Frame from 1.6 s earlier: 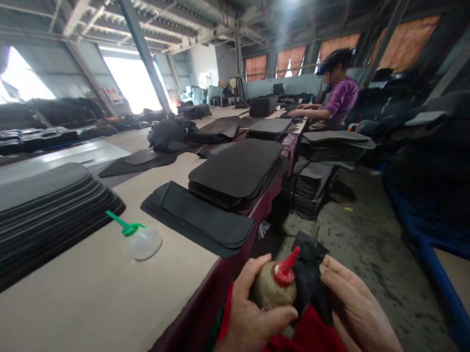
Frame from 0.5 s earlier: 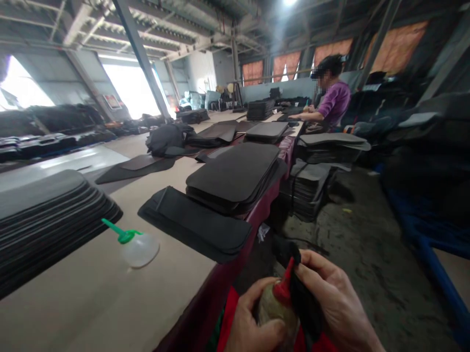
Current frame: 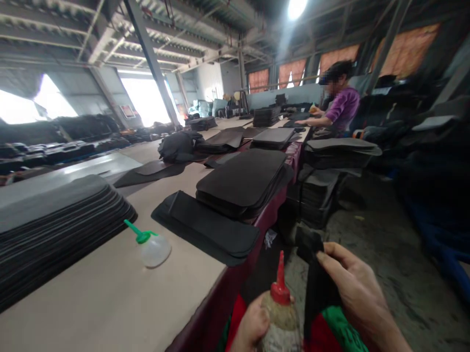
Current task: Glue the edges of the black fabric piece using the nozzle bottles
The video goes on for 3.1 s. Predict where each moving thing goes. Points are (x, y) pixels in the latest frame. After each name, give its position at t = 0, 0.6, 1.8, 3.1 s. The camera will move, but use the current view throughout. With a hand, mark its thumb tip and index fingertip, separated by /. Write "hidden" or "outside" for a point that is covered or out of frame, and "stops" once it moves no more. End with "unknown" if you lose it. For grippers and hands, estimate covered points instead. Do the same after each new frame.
yellowish glue bottle with red nozzle: (281, 321) (286, 328) (278, 313) (267, 319)
black fabric piece: (316, 279) (305, 283) (320, 302) (299, 287)
left hand: (266, 314)/(285, 308) (275, 321)/(294, 310) (287, 336)/(285, 295) (253, 300)/(279, 295)
right hand: (310, 255)/(314, 262) (296, 263)/(299, 276) (308, 275)/(316, 286) (299, 268)/(296, 267)

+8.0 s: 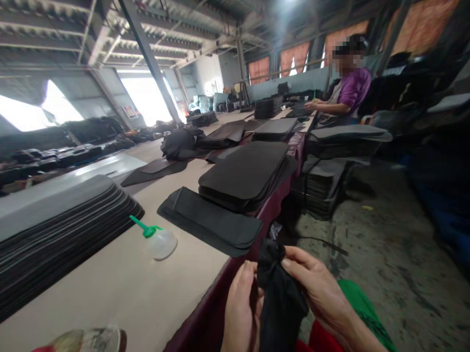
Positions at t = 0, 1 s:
black fabric piece: (279, 298) (270, 312)
left hand: (257, 264)/(267, 271) (263, 273)/(264, 266)
right hand: (279, 260)/(272, 255) (286, 277)/(273, 285)

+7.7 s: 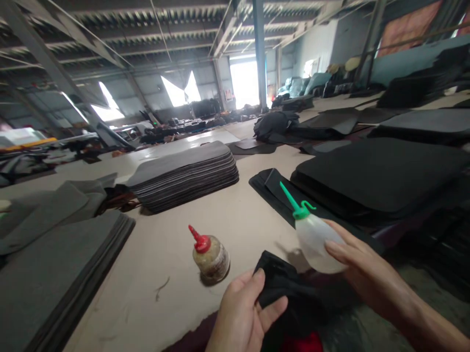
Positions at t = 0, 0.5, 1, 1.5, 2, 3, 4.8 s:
yellowish glue bottle with red nozzle: (211, 258) (211, 258) (211, 258) (211, 258) (209, 261) (297, 257) (390, 310)
clear bottle with green nozzle: (318, 240) (281, 220) (256, 207) stops
black fabric piece: (286, 287) (272, 289) (292, 304) (265, 284) (215, 232) (327, 255) outside
left hand: (265, 270)/(271, 269) (249, 270)/(256, 267) (275, 271)/(275, 264) (199, 281)/(197, 275) (225, 265)/(207, 240) (335, 281)/(301, 238) outside/(402, 299)

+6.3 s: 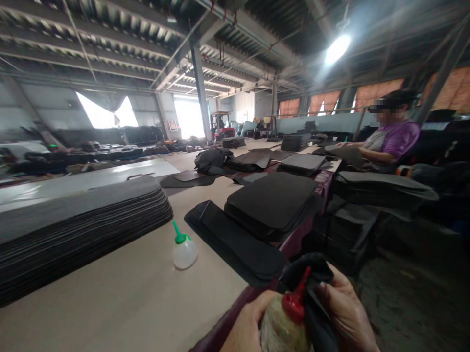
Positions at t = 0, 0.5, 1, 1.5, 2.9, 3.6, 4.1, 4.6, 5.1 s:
yellowish glue bottle with red nozzle: (285, 328) (279, 316) (282, 313) (291, 323) (289, 314) (286, 312) (289, 313) (295, 322) (300, 330)
black fabric piece: (314, 293) (308, 288) (313, 303) (319, 308) (318, 302) (312, 299) (315, 300) (324, 310) (332, 318)
left hand: outside/(297, 321) outside/(291, 305) (297, 346)/(290, 300) outside/(307, 314) (306, 340)/(295, 308) (306, 334)/(295, 308) (304, 331)/(283, 290) (313, 351)/(308, 313) outside/(311, 322)
right hand: (306, 280)/(298, 270) (320, 262)/(298, 268) (307, 275)/(303, 276) (309, 271)/(305, 272) (312, 278)/(306, 279) (310, 275)/(306, 275) (312, 276)/(308, 281) (317, 273)/(315, 269) (314, 279)/(313, 279)

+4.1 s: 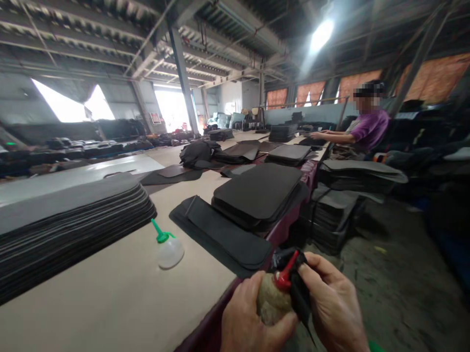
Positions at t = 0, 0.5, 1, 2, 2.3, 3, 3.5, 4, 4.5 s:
yellowish glue bottle with red nozzle: (275, 299) (280, 307) (284, 314) (281, 309) (279, 307) (283, 305) (277, 303) (269, 296) (282, 309)
black fabric piece: (298, 286) (306, 294) (314, 300) (312, 300) (310, 301) (308, 296) (305, 298) (289, 292) (308, 298)
left hand: (289, 314)/(270, 278) (296, 333)/(293, 298) (300, 344)/(295, 305) (293, 329)/(287, 288) (294, 328)/(288, 288) (292, 317)/(296, 296) (291, 325)/(286, 288) (265, 290)/(285, 275) (291, 320)/(295, 293)
right hand: (295, 263)/(293, 268) (300, 260)/(299, 256) (297, 266)/(297, 265) (305, 273)/(306, 268) (302, 275)/(303, 270) (300, 262)/(296, 264) (296, 268)/(298, 273) (305, 277)/(302, 278) (302, 263)/(298, 275)

